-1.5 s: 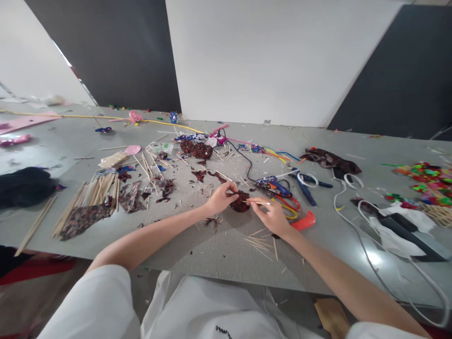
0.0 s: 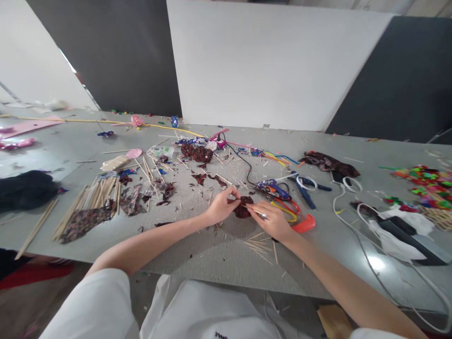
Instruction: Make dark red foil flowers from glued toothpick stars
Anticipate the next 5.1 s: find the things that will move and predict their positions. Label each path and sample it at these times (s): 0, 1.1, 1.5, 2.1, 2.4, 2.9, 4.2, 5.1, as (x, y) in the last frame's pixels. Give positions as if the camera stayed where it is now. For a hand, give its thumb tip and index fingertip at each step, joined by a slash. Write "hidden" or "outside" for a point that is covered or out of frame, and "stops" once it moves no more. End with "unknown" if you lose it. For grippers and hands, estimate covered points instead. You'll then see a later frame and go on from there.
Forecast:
dark red foil flower on toothpick star: (244, 206) (245, 207) (245, 208) (247, 203) (246, 202) (245, 201) (248, 203) (227, 188)
thin wooden stick: (258, 214) (263, 202) (263, 207) (265, 202) (264, 204) (261, 203) (258, 196) (229, 174)
left hand: (239, 201)/(239, 199) (239, 201)/(237, 197) (236, 204)/(237, 199) (241, 203)/(241, 204) (240, 200)/(240, 203) (237, 199)/(237, 203) (240, 203)/(238, 211) (231, 196)/(225, 198)
right hand: (251, 212)/(244, 207) (254, 203)/(252, 211) (250, 206)/(248, 206) (254, 202)/(256, 203) (253, 204)/(255, 204) (252, 204)/(252, 202) (257, 199)/(253, 200) (247, 210)/(245, 219)

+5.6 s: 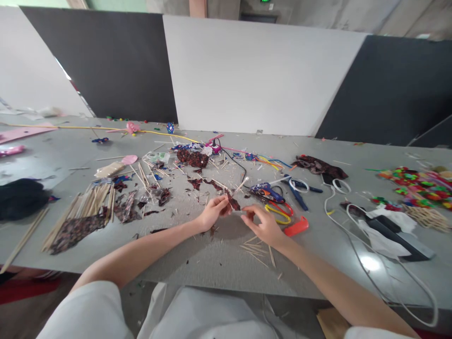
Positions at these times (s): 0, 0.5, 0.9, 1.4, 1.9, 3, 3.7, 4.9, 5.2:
dark red foil flower on toothpick star: (232, 202) (234, 212) (234, 213) (232, 208) (231, 210) (231, 211) (231, 210) (240, 224) (242, 225)
thin wooden stick: (239, 188) (249, 199) (251, 202) (250, 199) (250, 201) (249, 204) (249, 206) hidden hidden
left hand: (231, 200)/(230, 208) (237, 209)/(232, 220) (238, 210)/(234, 221) (234, 208)/(230, 215) (235, 208)/(231, 214) (235, 209)/(230, 216) (235, 212)/(225, 214) (239, 222)/(235, 232) (239, 221)/(238, 231)
right hand: (242, 217)/(242, 214) (253, 209)/(256, 205) (264, 202)/(262, 201) (262, 200)/(261, 204) (260, 200)/(259, 203) (259, 201)/(256, 200) (259, 205)/(258, 209) (247, 224)/(240, 222) (247, 225)/(246, 227)

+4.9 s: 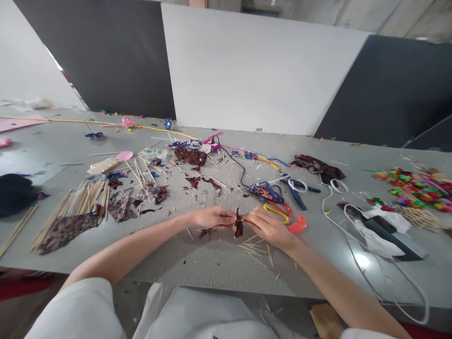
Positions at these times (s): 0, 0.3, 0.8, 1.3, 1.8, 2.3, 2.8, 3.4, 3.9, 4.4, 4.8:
dark red foil flower on toothpick star: (239, 224) (241, 224) (244, 224) (249, 198) (247, 186) (245, 184) (237, 186) (238, 184) (240, 175) (242, 167) (236, 172)
blue hot glue gun: (266, 192) (266, 192) (266, 192) (266, 192) (266, 192) (266, 192) (266, 192) (264, 184) (265, 186) (262, 176) (263, 171)
left hand: (238, 221)/(234, 232) (238, 220)/(236, 231) (241, 223)/(234, 230) (245, 197)/(243, 206) (244, 182)/(244, 194) (242, 179)/(240, 192) (238, 183)/(239, 190) (240, 185)/(235, 190) (243, 175)/(237, 183) (245, 164)/(241, 173) (237, 178)/(238, 176)
right hand: (246, 224)/(239, 221) (246, 225)/(245, 227) (245, 227)/(248, 230) (258, 204)/(252, 200) (265, 198)/(260, 198) (266, 201)/(260, 201) (267, 202)/(260, 202) (275, 192)/(269, 184) (272, 192)/(270, 186) (270, 183)/(270, 178) (262, 200)/(269, 182)

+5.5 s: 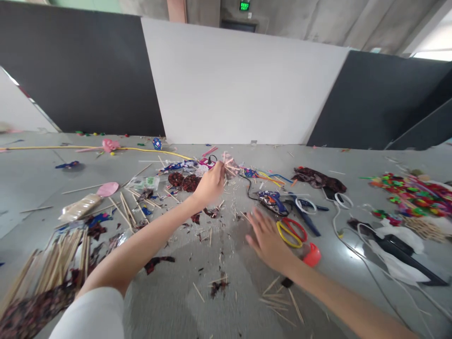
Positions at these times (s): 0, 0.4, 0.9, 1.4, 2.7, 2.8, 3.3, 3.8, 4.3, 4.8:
dark red foil flower on toothpick star: (228, 166) (226, 160) (213, 154) (206, 150) (208, 154) (208, 153) (214, 157) (218, 161) stops
left hand: (223, 171)/(225, 174) (221, 163)/(221, 170) (210, 156)/(210, 166) (204, 150)/(203, 163) (206, 153)/(206, 164) (207, 154)/(207, 165) (213, 158)/(213, 168) (217, 163)/(216, 172) stops
right hand: (252, 233)/(251, 212) (220, 233)/(225, 209) (203, 201)/(207, 188) (205, 187)/(213, 171) unknown

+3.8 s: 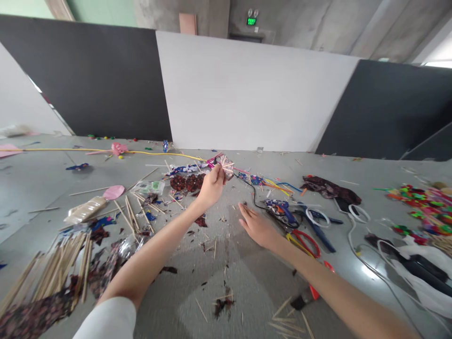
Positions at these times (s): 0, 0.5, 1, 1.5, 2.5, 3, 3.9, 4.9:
orange utility knife: (313, 292) (313, 292) (313, 292) (313, 292) (313, 292) (323, 280) (243, 219) hidden
right hand: (241, 220)/(237, 206) (239, 208)/(240, 210) (241, 212)/(238, 213) (241, 212)/(239, 215) (279, 258)/(278, 254) (322, 276)/(312, 268) (251, 223)/(247, 216) unknown

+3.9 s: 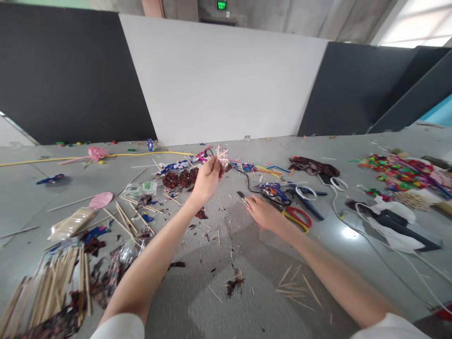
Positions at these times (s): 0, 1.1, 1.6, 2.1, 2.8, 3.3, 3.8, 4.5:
dark red foil flower on toothpick star: (222, 158) (219, 158) (218, 156) (216, 155) (216, 155) (217, 155) (220, 161) (228, 167)
orange utility knife: (246, 201) hidden (245, 204) (241, 201) (240, 199) (249, 205) (259, 211) (259, 211)
left hand: (222, 158)/(219, 170) (219, 156)/(217, 168) (219, 155)/(217, 168) (217, 155)/(215, 167) (217, 156)/(215, 167) (217, 156)/(215, 167) (221, 161)/(218, 171) (233, 171)/(228, 178)

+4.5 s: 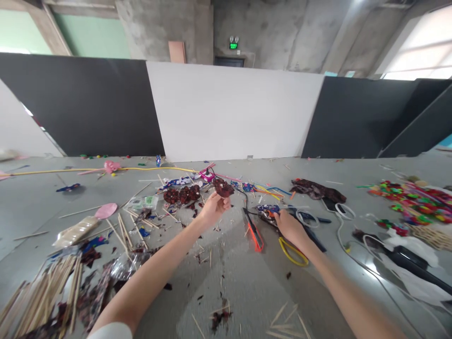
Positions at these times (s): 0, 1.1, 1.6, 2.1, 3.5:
blue hot glue gun: (270, 212) (271, 200) (275, 179) (259, 178) (249, 186)
right hand: (276, 213)/(279, 218) (276, 206)/(277, 207) (279, 185)/(278, 187) (256, 186)/(254, 185) (247, 193)/(249, 192)

